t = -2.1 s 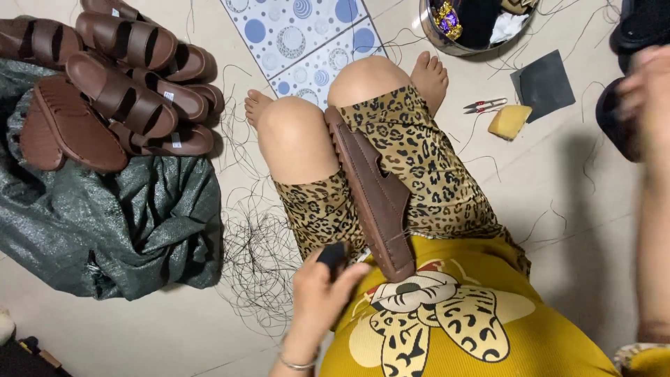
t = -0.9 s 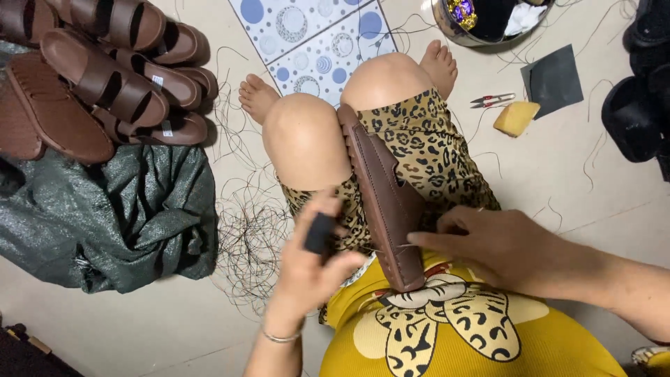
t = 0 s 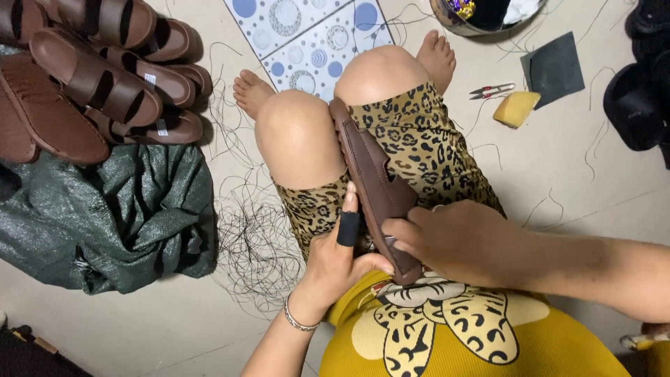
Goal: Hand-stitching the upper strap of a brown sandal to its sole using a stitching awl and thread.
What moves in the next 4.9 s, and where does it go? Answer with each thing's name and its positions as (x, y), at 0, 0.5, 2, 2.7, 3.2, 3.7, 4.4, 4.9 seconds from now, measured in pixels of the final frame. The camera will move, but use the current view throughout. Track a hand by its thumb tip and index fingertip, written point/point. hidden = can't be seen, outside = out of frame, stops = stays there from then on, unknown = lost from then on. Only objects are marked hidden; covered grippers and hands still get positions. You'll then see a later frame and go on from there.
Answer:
brown two-strap sandal: (377, 193) (378, 193) (399, 203) (389, 201) (390, 201) (386, 209) (386, 200) (386, 200)
stitching awl: (410, 242) (408, 243) (467, 252) (469, 243) (470, 237) (466, 251) (457, 279) (440, 252)
dark stitching thread: (375, 246) (366, 245) (439, 231) (430, 237) (424, 242) (407, 234) hidden hidden
left hand: (392, 270)/(350, 197) (366, 258)/(365, 269) (416, 280)/(360, 203) (443, 267)/(389, 206) (417, 272)/(359, 198) (414, 281)/(364, 216) (261, 187)/(281, 175) (276, 223)/(261, 204)
right hand: (422, 254)/(402, 236) (412, 250)/(395, 226) (479, 246)/(469, 233) (460, 177)/(460, 177) (449, 241)/(440, 242) (638, 68)/(635, 65) (474, 269)/(458, 285) (477, 223)/(443, 206)

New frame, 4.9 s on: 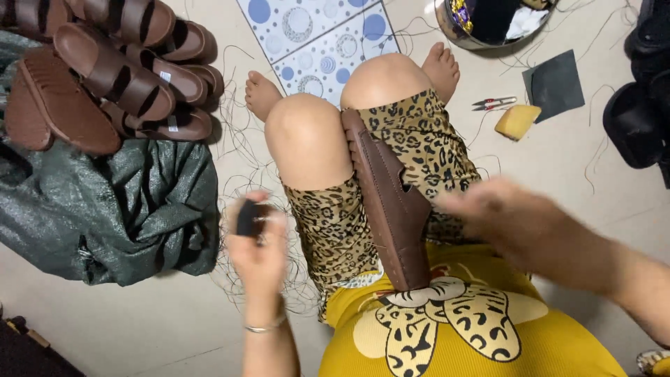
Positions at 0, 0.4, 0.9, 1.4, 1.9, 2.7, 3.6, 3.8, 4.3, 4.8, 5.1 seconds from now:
stitching awl: (438, 249) (430, 236) (422, 237) (414, 237) (467, 237) (423, 264) (428, 210) (439, 209) (446, 223) (456, 240) (462, 252)
dark stitching thread: hidden hidden hidden (372, 239) (376, 251) (384, 275) (399, 236) (397, 229) (407, 229) hidden hidden
left hand: (278, 215)/(265, 195) (397, 270)/(365, 190) (399, 262)/(366, 193) (368, 247)/(368, 259) (313, 230)/(291, 210) (389, 353)/(389, 343) (415, 285)/(384, 286) (434, 271)/(411, 282) (326, 240)/(339, 213) (330, 209)/(346, 214) (241, 148)/(268, 141)
right hand: (475, 223)/(442, 206) (454, 251)/(414, 237) (430, 253)/(407, 232) (415, 247)/(403, 221) (445, 252)/(432, 242) (405, 273)/(388, 275) (411, 228)/(393, 234) (416, 219)/(398, 224) (465, 169)/(469, 173) (460, 235)/(443, 208) (467, 252)/(463, 266)

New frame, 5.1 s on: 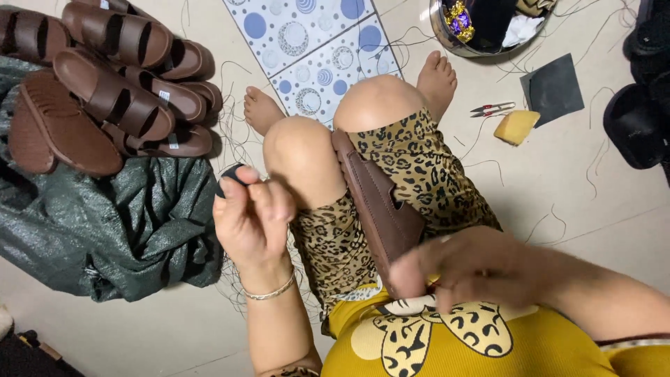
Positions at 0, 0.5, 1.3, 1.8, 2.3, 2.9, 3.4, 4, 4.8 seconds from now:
stitching awl: (440, 281) hidden hidden (408, 244) (458, 267) hidden hidden (449, 229) (456, 256)
dark stitching thread: hidden hidden hidden (381, 249) (391, 240) (403, 231) (406, 242) (404, 243) (406, 255)
left hand: (227, 182)/(253, 174) (258, 223)/(239, 200) (390, 273)/(353, 206) (373, 264)/(378, 261) (301, 255)/(283, 231) (355, 263)/(357, 248) (352, 265)/(349, 244) (365, 268)/(361, 246) (370, 265)/(363, 247)
right hand: (443, 283)/(442, 294) (465, 227)/(452, 227) (409, 257)/(393, 240) (442, 263)/(404, 230) (429, 290)/(442, 296) (466, 153)/(474, 169) (455, 234)/(429, 242) (452, 247)/(426, 235) (456, 265)/(448, 255)

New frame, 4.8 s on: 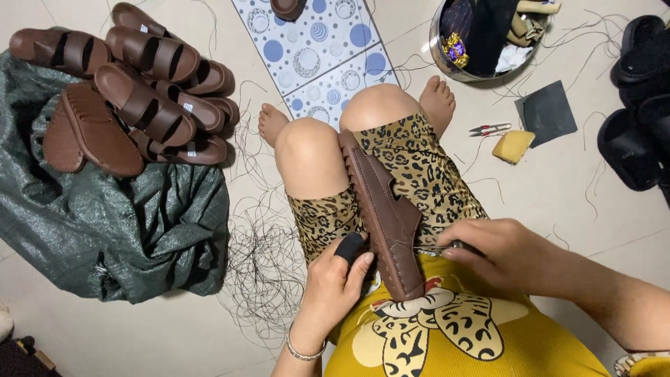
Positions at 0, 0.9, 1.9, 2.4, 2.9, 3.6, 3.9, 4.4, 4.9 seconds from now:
stitching awl: (450, 247) (445, 247) (446, 222) hidden hidden (425, 236) (421, 231) (412, 230) (403, 230)
dark stitching thread: (403, 245) (414, 248) (411, 237) (398, 234) (400, 236) (390, 232) (387, 232) (379, 232) (371, 231)
left hand: (369, 254)/(364, 238) (411, 249)/(388, 254) (406, 263)/(389, 269) (357, 254)/(353, 259) (300, 184)/(306, 183) (318, 229)/(305, 200) (386, 260)/(354, 191) (391, 254)/(354, 190) (338, 260)/(344, 266)
right hand: (450, 254)/(443, 247) (438, 257)/(438, 253) (422, 231)/(433, 246) (536, 105)/(528, 91) (442, 256)/(440, 255) (455, 246)/(407, 218) (435, 250)/(399, 229) (426, 246)/(395, 228) (402, 239)/(395, 219)

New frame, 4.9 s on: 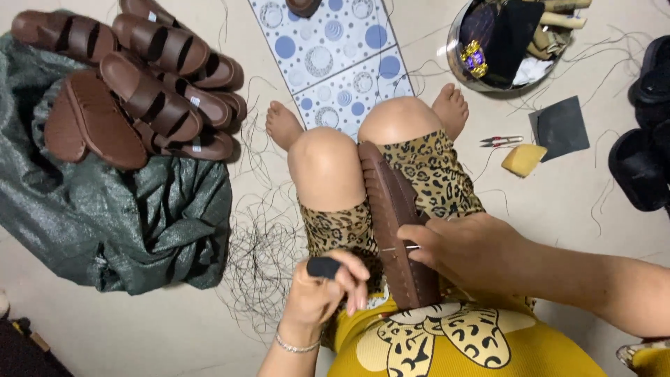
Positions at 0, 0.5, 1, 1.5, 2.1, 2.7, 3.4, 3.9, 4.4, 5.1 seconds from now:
stitching awl: (417, 247) (503, 227) (477, 239) (424, 245) hidden hidden (433, 235) (424, 236) (413, 237) hidden
dark stitching thread: (387, 250) (406, 249) (424, 247) (404, 249) hidden hidden hidden hidden (378, 240) (398, 228)
left hand: (353, 278)/(357, 285) (351, 250)/(345, 237) (345, 247)/(342, 233) (337, 246)/(339, 232) (333, 256)/(337, 247) (391, 294)/(367, 312) (400, 267)/(373, 202) (400, 262)/(368, 198) (367, 250)/(370, 257) (312, 245)/(310, 225)
right hand: (415, 256)/(409, 236) (495, 246)/(466, 223) (450, 262)/(441, 251) (445, 239)/(422, 229) (545, 143)/(545, 123) (431, 225)/(438, 256) (453, 254)/(415, 232) (433, 243)/(410, 228) (418, 245)/(407, 220) (449, 282)/(449, 264)

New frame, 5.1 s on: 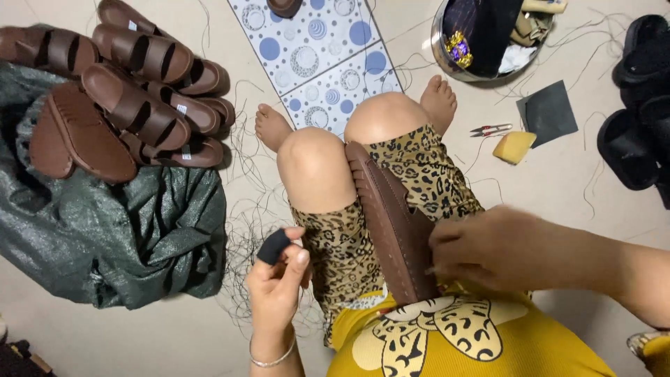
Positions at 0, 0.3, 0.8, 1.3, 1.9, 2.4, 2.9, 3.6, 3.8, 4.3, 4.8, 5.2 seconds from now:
stitching awl: hidden hidden hidden hidden hidden (422, 229) (396, 231) (469, 217) (468, 230) (465, 266) (459, 210) (462, 235)
dark stitching thread: (388, 230) (396, 224) hidden hidden hidden hidden hidden hidden hidden hidden (416, 215) (406, 240)
left hand: (303, 254)/(300, 233) (287, 240)/(292, 234) (289, 255)/(293, 248) (390, 271)/(353, 286) (277, 240)/(249, 220) (391, 263)/(363, 198) (380, 255)/(345, 213) (344, 239)/(330, 213) (340, 244)/(329, 220) (348, 257)/(344, 234) (348, 253)/(345, 253) (347, 252)/(347, 242)
right hand: (441, 282)/(441, 264) (420, 236)/(418, 232) (477, 124)/(478, 102) (433, 258)/(424, 267) (460, 222)/(427, 200) (441, 248)/(404, 228) (410, 244)/(401, 229) (459, 242)/(439, 220) (476, 266)/(490, 278) (449, 279)/(451, 276) (435, 213)/(436, 219) (448, 259)/(443, 271)

